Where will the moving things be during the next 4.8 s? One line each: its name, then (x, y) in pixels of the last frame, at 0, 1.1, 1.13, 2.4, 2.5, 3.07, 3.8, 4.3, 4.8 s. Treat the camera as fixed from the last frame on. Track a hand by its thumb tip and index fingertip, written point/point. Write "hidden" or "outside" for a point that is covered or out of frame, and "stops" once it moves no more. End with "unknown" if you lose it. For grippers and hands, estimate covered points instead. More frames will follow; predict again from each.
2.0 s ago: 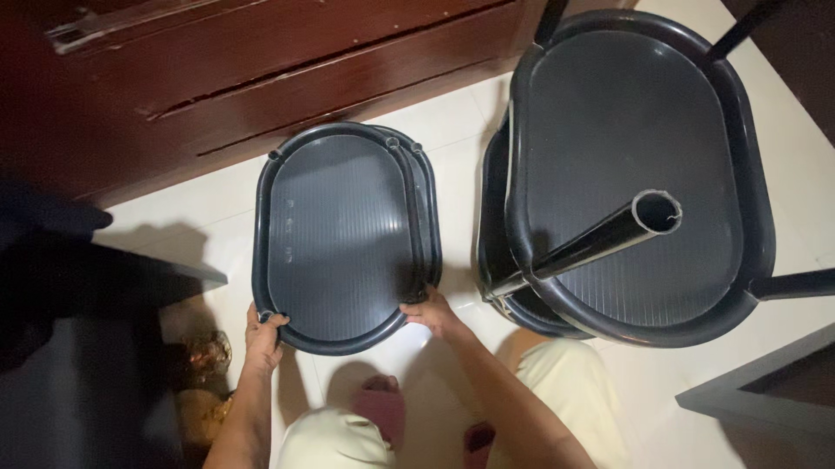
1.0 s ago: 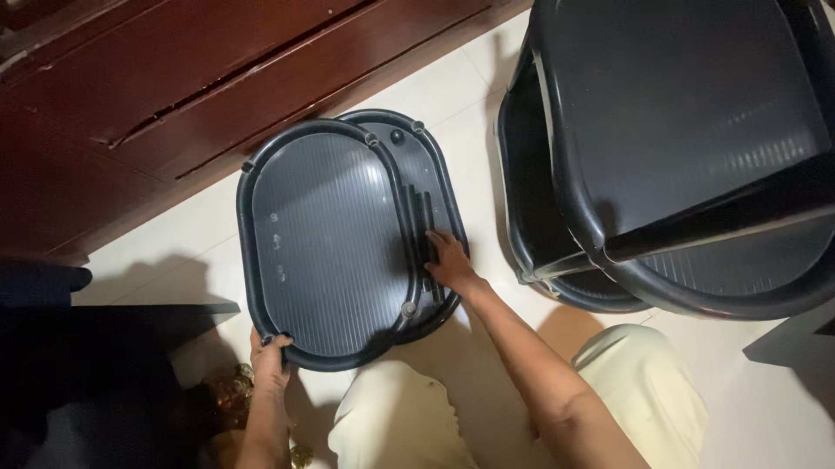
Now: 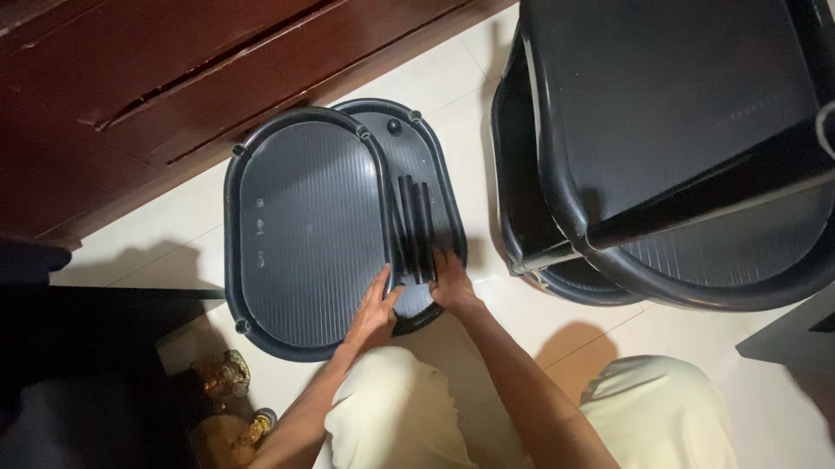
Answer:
black oval plastic tray: (311, 234) (309, 236) (309, 236) (324, 235) (328, 231) (355, 231) (367, 227) (375, 239) (375, 239)
black tiered plastic rack: (678, 137) (678, 137) (678, 137) (678, 137) (678, 137) (678, 137) (678, 137) (678, 137) (726, 181)
black hollow plastic tube: (724, 180) (724, 180) (724, 180) (724, 180) (724, 180) (724, 180) (724, 180) (724, 180) (680, 307)
bunch of short black rods: (415, 228) (418, 224) (418, 225) (426, 236) (428, 235) (439, 232) hidden hidden hidden
left hand: (386, 307)/(401, 284) (424, 271)/(440, 240) (424, 271)/(441, 240) (399, 258)/(388, 223) (332, 245)/(315, 221) (292, 281)/(275, 263) (301, 268)/(282, 247) (340, 208)/(337, 180) (629, 414)/(733, 367)
right hand: (433, 281)/(438, 244) (434, 278)/(443, 245) (435, 279)/(445, 244) (398, 297)/(422, 267) (406, 293)/(431, 264) (435, 282)/(448, 257) (452, 281)/(461, 270) (461, 304)/(469, 287) (668, 399)/(663, 374)

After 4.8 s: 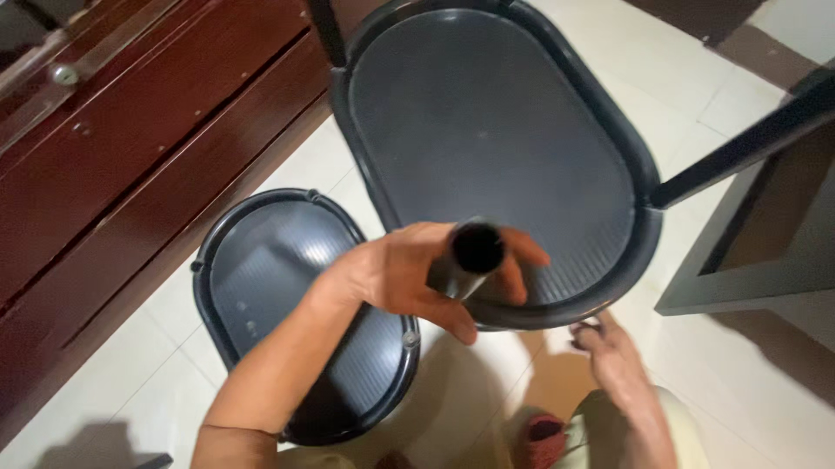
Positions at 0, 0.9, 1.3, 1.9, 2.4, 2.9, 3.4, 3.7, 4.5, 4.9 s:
black tiered plastic rack: (489, 159) (507, 129) (512, 129) (493, 145) (488, 141) (493, 138) (505, 130) (489, 135) (498, 133) (500, 131)
black hollow plastic tube: (465, 263) (633, 209) (636, 200) (654, 174) (640, 165) (645, 164) (638, 159) (619, 160) (620, 169) (628, 157)
left hand: (477, 353)/(518, 287) (710, 234)/(693, 185) (704, 211)/(692, 181) (739, 185)/(710, 159) (717, 183)/(716, 160) (729, 166)/(711, 134) (762, 184)/(759, 166) (717, 171)/(727, 153) (776, 169)/(781, 141) (751, 139)/(746, 113)
right hand: (581, 326)/(574, 308) (665, 178)/(661, 178) (668, 181)/(661, 174) (652, 159)/(640, 157) (645, 161)/(639, 155) (650, 166)/(633, 155) (655, 153)/(655, 140) (633, 156)/(612, 153) (638, 163)/(620, 156) (637, 167)/(622, 157)

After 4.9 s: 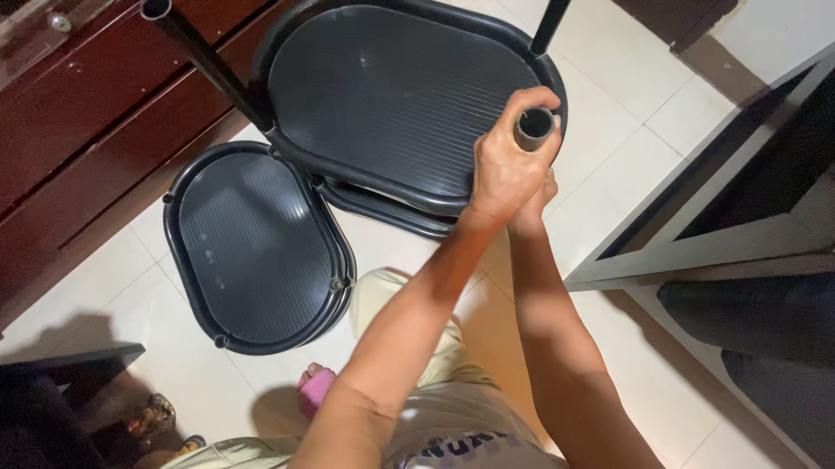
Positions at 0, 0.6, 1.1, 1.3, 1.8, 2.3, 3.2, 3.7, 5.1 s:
black hollow plastic tube: (526, 141) (521, 148) (518, 148) (520, 149) (512, 156) (521, 145) (514, 147) (526, 153) (507, 150)
left hand: (559, 128)/(553, 102) (556, 175)/(565, 157) (549, 146)/(550, 130) (550, 139)/(543, 118) (541, 184)/(562, 155) (559, 137)/(553, 128) (546, 158)/(558, 140) (566, 142)/(552, 117) (548, 164)/(561, 124)
right hand: (534, 151)/(526, 141) (483, 221)/(491, 177) (492, 213)/(486, 184) (484, 213)/(493, 175) (473, 215)/(480, 189) (489, 210)/(480, 182) (468, 213)/(475, 179) (476, 214)/(482, 197) (469, 214)/(476, 187)

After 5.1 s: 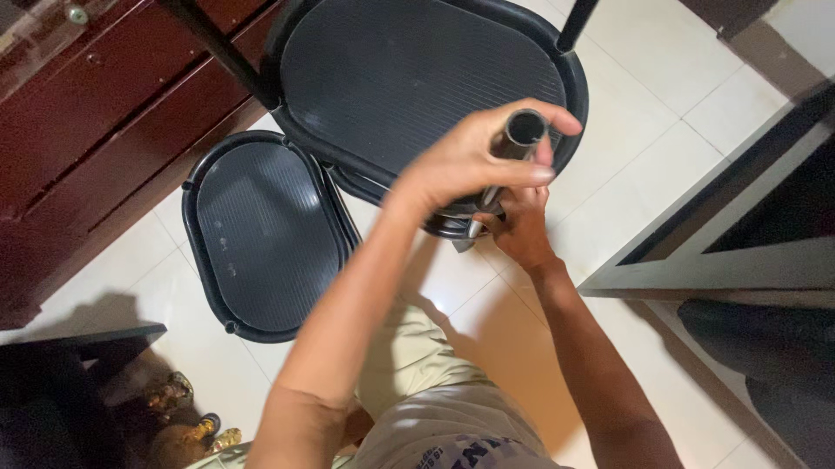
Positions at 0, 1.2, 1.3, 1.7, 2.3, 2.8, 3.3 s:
black hollow plastic tube: (509, 151) (502, 152) (505, 152) (517, 137) (522, 137) (515, 139) (512, 137)
left hand: (551, 169)/(569, 125) (543, 165)/(572, 85) (538, 173)/(585, 106) (573, 131)/(577, 103) (582, 132)/(567, 81) (554, 153)/(567, 136) (551, 124)/(543, 105)

